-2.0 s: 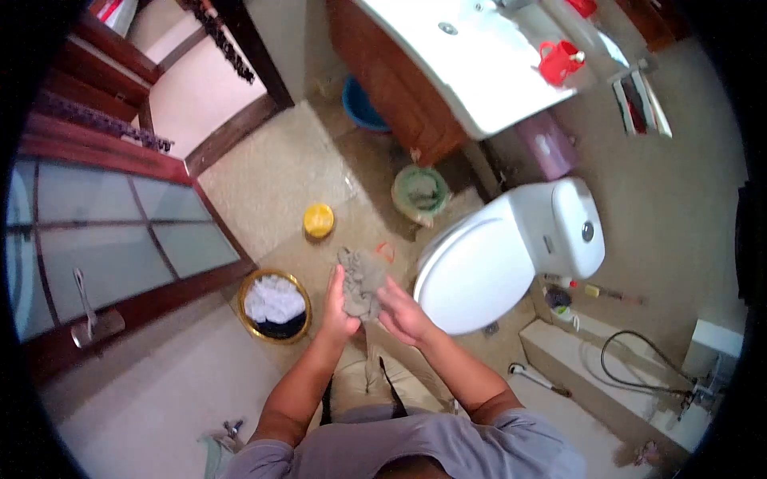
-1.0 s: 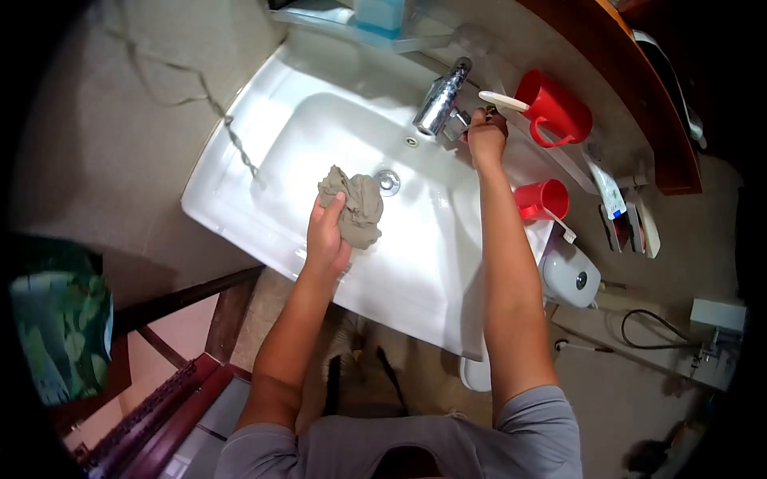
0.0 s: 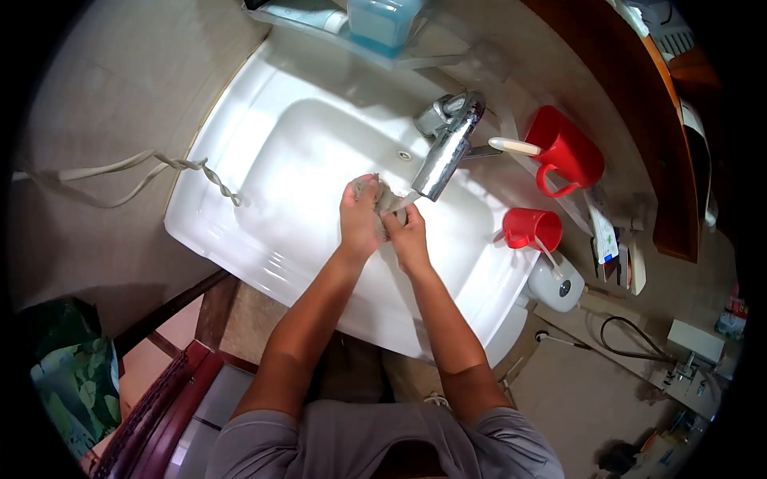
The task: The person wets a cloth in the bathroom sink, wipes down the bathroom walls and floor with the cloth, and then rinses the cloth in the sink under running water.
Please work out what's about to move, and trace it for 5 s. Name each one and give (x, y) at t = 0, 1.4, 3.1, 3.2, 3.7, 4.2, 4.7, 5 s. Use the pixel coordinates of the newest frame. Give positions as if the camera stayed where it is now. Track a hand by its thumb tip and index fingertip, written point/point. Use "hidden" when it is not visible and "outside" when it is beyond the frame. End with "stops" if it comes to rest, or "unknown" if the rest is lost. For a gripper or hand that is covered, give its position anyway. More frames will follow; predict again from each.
gray cleaning cloth: (383, 204) (377, 209) (368, 225) (365, 228) (384, 224) (356, 254) (379, 225) (380, 222)
left hand: (372, 184)/(366, 173) (372, 198)/(374, 193) (360, 204)/(375, 204) (360, 197)/(374, 195) (370, 198)/(376, 198) (361, 196)/(374, 202) (377, 204)/(372, 186) (376, 200)/(376, 205)
right hand: (384, 215)/(384, 200) (390, 191)/(380, 188) (368, 205)/(368, 201) (365, 221)/(370, 212) (382, 218)/(384, 205) (345, 250)/(350, 251) (384, 202)/(373, 197) (378, 212)/(372, 205)

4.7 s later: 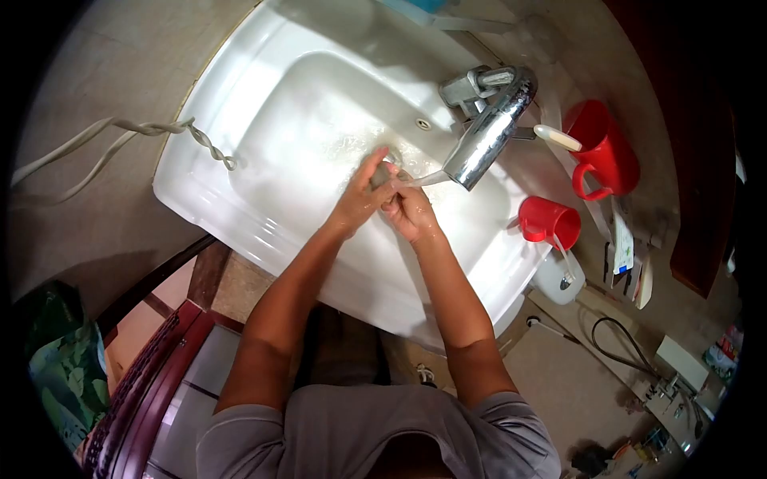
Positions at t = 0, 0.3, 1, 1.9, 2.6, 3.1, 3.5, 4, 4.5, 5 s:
gray cleaning cloth: (388, 198) (389, 195) (386, 200) (374, 155) (383, 194) (379, 177) (380, 169) (379, 189) (380, 173) (387, 157)
left hand: (389, 176)/(385, 154) (388, 170)/(387, 175) (372, 176)/(384, 180) (329, 180)/(330, 166) (367, 167)/(378, 175) (376, 172)/(379, 158) (358, 149)/(369, 148) (368, 163)/(377, 162) (378, 187)/(381, 161) (391, 166)/(397, 170)
right hand: (396, 173)/(384, 166) (389, 183)/(383, 175) (387, 181)/(388, 178) (392, 151)/(392, 142) (388, 179)/(390, 173) (386, 173)/(382, 168) (390, 181)/(392, 161) (392, 167)/(394, 161) (404, 173)/(399, 159) (397, 178)/(382, 167)

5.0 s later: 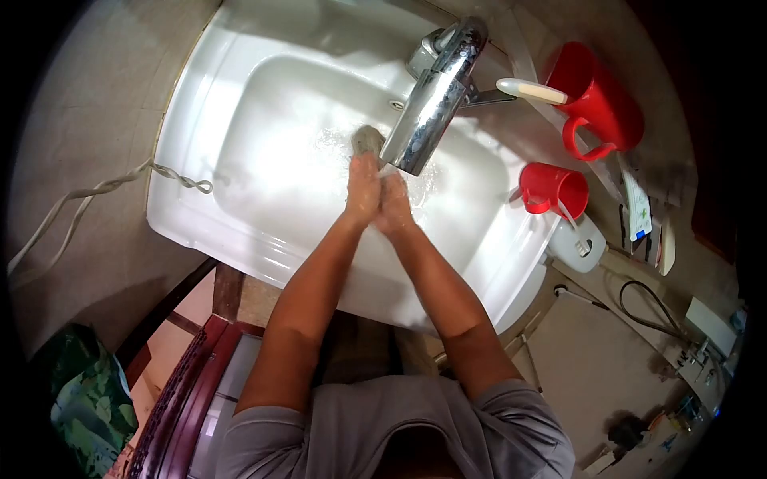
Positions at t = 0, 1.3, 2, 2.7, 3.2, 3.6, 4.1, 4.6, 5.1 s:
gray cleaning cloth: (368, 146) (364, 177) (381, 196) (367, 184) (387, 173) (378, 183) (382, 192) (392, 167) (385, 179)
chrome faucet lever: (487, 97) (487, 97) (487, 97) (487, 97) (487, 97) (487, 97) (487, 97) (483, 101) (465, 96)
left hand: (373, 155)/(381, 157) (336, 159)/(351, 156) (370, 151)/(376, 152) (364, 151)/(370, 144) (342, 150)/(361, 140) (374, 177)/(379, 159) (361, 163)/(377, 154) (395, 139)/(389, 128) (371, 158)/(373, 143)
right hand: (381, 166)/(366, 157) (378, 152)/(377, 156) (380, 183)/(378, 158) (344, 194)/(344, 164) (380, 172)/(381, 159) (386, 156)/(391, 158) (390, 187)/(388, 172) (474, 131)/(497, 108) (399, 186)/(437, 135)

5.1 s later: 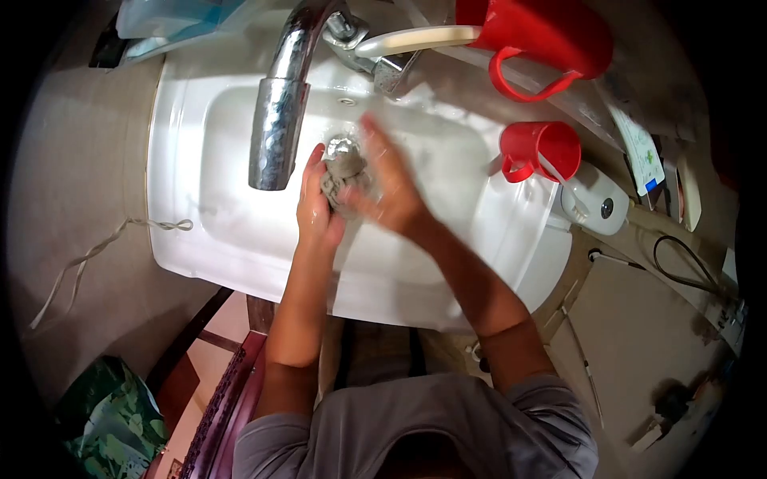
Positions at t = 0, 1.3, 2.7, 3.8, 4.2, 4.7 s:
gray cleaning cloth: (345, 180) (343, 247) (528, 406) (562, 381) (531, 351) (522, 342)
left hand: (323, 163)/(328, 146) (342, 250)/(345, 246) (534, 394)/(536, 390) (566, 329)/(564, 328) (546, 310)/(545, 309) (566, 308)/(567, 306)
right hand: (347, 186)/(366, 124) (346, 238)/(347, 232) (527, 417)/(530, 408) (560, 379)/(563, 381) (530, 352)/(534, 351) (524, 340)/(524, 340)

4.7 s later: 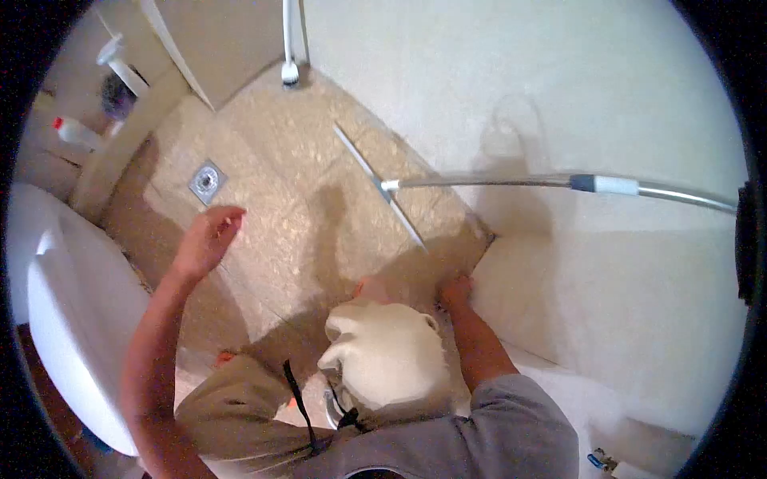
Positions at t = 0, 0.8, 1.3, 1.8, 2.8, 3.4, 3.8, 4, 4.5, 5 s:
gray cleaning cloth: (448, 293) (593, 97) hidden outside (376, 88) (345, 62) (368, 104) (357, 46) (378, 112) (378, 118)
left hand: (236, 224)/(238, 213) (247, 247)/(244, 231) (237, 237)/(237, 225) (216, 253)/(218, 238) (268, 259)/(262, 238) (272, 261)/(263, 236) (272, 265)/(265, 241) (276, 259)/(261, 237) (274, 264)/(260, 237) (279, 265)/(261, 238)
right hand: (443, 290)/(448, 286) (599, 102)/(596, 102) unknown

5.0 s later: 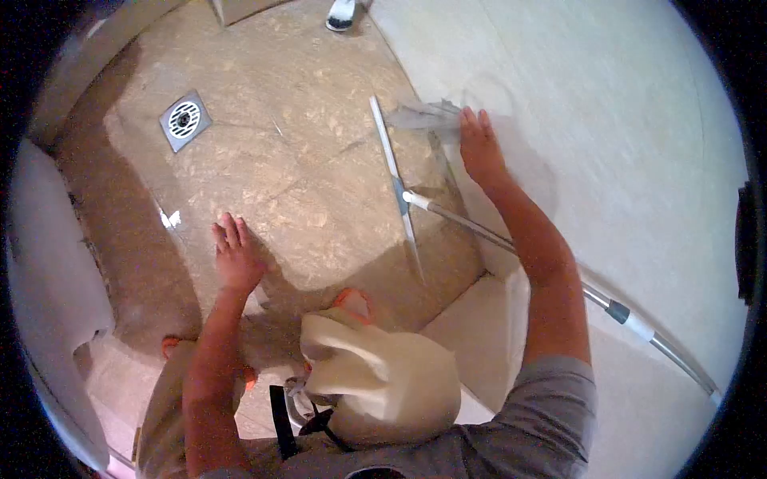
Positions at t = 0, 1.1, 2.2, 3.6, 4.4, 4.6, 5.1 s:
gray cleaning cloth: (434, 119) (426, 129) (429, 149) (450, 276) (418, 296) (370, 352) (403, 371)
left hand: (254, 256)/(239, 220) (251, 257)/(236, 219) (259, 251)/(239, 215) (257, 259)/(244, 219) (242, 249)/(240, 215) (244, 251)/(246, 225) (230, 288)/(231, 266)
right hand: (468, 141)/(468, 122) (457, 145)/(458, 138) (425, 159)/(431, 151) (442, 274)/(454, 264) (403, 300)/(421, 294) (358, 364)/(370, 348) (407, 367)/(414, 368)

